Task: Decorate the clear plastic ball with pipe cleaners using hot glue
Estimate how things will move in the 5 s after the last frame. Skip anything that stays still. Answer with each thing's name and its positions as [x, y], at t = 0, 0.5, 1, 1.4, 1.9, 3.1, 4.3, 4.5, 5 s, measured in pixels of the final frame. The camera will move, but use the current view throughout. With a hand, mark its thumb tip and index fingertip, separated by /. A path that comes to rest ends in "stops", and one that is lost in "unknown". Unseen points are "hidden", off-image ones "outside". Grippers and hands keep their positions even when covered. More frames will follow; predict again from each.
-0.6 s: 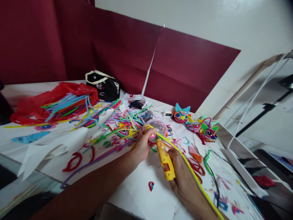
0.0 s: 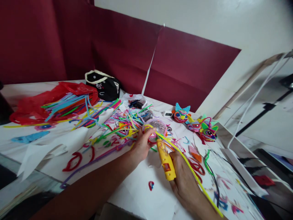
yellow hot glue gun: [166, 161] [168, 171] [169, 183] stops
long yellow pipe cleaner: [185, 158] [183, 157] [179, 156] [178, 157] [178, 164] [181, 173] [161, 135] stops
left hand: [156, 129]/[150, 127] [155, 128]/[149, 125] [155, 127]/[148, 124] [156, 129]/[149, 124] [158, 130]/[149, 122] [159, 132]/[149, 120] [163, 136]/[153, 124] stops
right hand: [172, 170]/[166, 165] [174, 179]/[168, 166] [179, 187]/[171, 177] [172, 143]/[171, 145] [159, 135]/[166, 141] [163, 138]/[166, 141] [167, 139]/[167, 141] [167, 139]/[167, 141] [168, 138]/[167, 139]

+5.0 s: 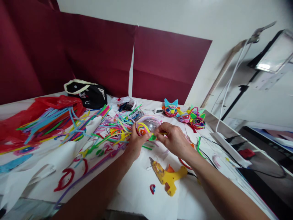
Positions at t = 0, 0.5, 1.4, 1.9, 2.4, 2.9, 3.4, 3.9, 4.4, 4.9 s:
clear plastic ball decorated with pipe cleaners: [148, 127] [148, 127] [148, 127] [148, 127] [148, 127] [147, 127] [148, 127] [146, 126] [144, 124] [143, 124]
right hand: [158, 135]/[157, 136] [156, 132]/[156, 134] [158, 132]/[159, 135] [157, 130]/[157, 135] [157, 131]/[157, 135] [158, 132]/[157, 135] [158, 131]/[157, 135] [156, 130]/[155, 133] [152, 130]/[152, 133] [151, 132]/[150, 136]

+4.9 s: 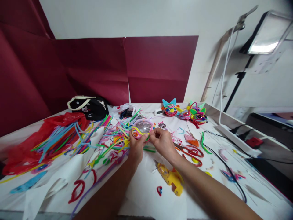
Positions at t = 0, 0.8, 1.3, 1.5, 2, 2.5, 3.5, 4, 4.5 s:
clear plastic ball decorated with pipe cleaners: [142, 128] [144, 130] [145, 130] [146, 130] [147, 130] [149, 130] [151, 131] stops
yellow hot glue gun: [170, 177] [170, 177] [170, 177] [171, 175] [174, 171] [176, 156] [176, 152] [177, 150] [178, 150]
long yellow pipe cleaner: [146, 133] [169, 159] [165, 151] [164, 151] [163, 155] [165, 157] [166, 160] stops
left hand: [147, 134]/[137, 127] [146, 134]/[139, 131] [145, 133]/[140, 131] [145, 134]/[141, 132] [146, 135]/[143, 134] [149, 137]/[146, 128] [154, 141]/[143, 124] [154, 141]/[146, 124] [154, 140]/[146, 123]
right hand: [151, 136]/[151, 139] [155, 139]/[153, 139] [185, 170]/[172, 162] [185, 180]/[171, 169] [187, 176]/[175, 168] [180, 159]/[175, 154] [184, 160]/[176, 156] [184, 158]/[181, 159] [184, 157]/[184, 159]

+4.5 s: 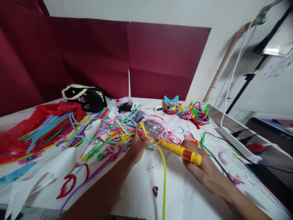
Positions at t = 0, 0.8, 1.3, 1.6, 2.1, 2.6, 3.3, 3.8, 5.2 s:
yellow hot glue gun: [180, 152] [182, 155] [183, 166] [174, 175] stops
long yellow pipe cleaner: [164, 161] [166, 160] [165, 157] [165, 157] [166, 156] [163, 140] [155, 138] stops
left hand: [153, 139]/[146, 120] [153, 139]/[148, 121] [151, 137]/[141, 116] [152, 138]/[139, 117] [153, 139]/[139, 118] [154, 139]/[139, 119] [153, 138]/[141, 121] [152, 138]/[142, 122] [152, 135]/[144, 123]
right hand: [185, 159]/[185, 162] [184, 161]/[176, 153] [187, 171]/[180, 161] [184, 180]/[172, 171] [165, 160]/[161, 153] [161, 142]/[158, 142] [160, 138]/[158, 140] [159, 135]/[158, 137] [160, 135]/[160, 134]

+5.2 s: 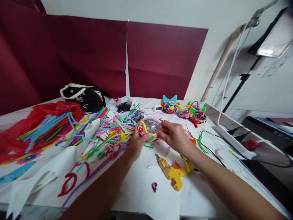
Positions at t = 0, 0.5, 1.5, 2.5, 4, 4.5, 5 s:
clear plastic ball decorated with pipe cleaners: [150, 129] [149, 127] [146, 127] [143, 124] [149, 126] stops
yellow hot glue gun: [173, 172] [173, 172] [173, 172] [172, 173] [193, 145] [183, 149] [182, 149]
long yellow pipe cleaner: [155, 134] [162, 129] [154, 130] [157, 111] [164, 137] [158, 138] [156, 139]
left hand: [151, 134]/[144, 121] [151, 134]/[142, 121] [150, 133]/[139, 122] [145, 128]/[138, 121] [153, 137]/[138, 116] [154, 138]/[139, 116] [155, 139]/[139, 116]
right hand: [160, 133]/[159, 132] [159, 131]/[159, 131] [157, 130]/[157, 131] [187, 174]/[172, 163] [197, 152]/[189, 148] [187, 155]/[183, 153] [188, 156]/[183, 154]

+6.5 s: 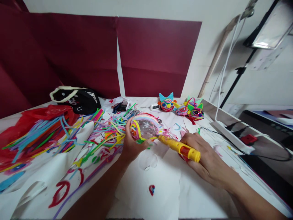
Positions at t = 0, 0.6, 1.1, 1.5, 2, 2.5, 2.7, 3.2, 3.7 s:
long yellow pipe cleaner: [154, 138] [155, 138] [155, 138] [155, 137] [156, 138] [156, 138] [179, 157] [146, 139] [145, 139]
right hand: [185, 153]/[184, 155] [186, 153]/[185, 154] [187, 153]/[185, 154] [187, 153]/[185, 153] [188, 151]/[186, 153] [188, 154]/[186, 155] [186, 155]/[186, 157] [182, 156]/[180, 156] [180, 157]/[179, 157]

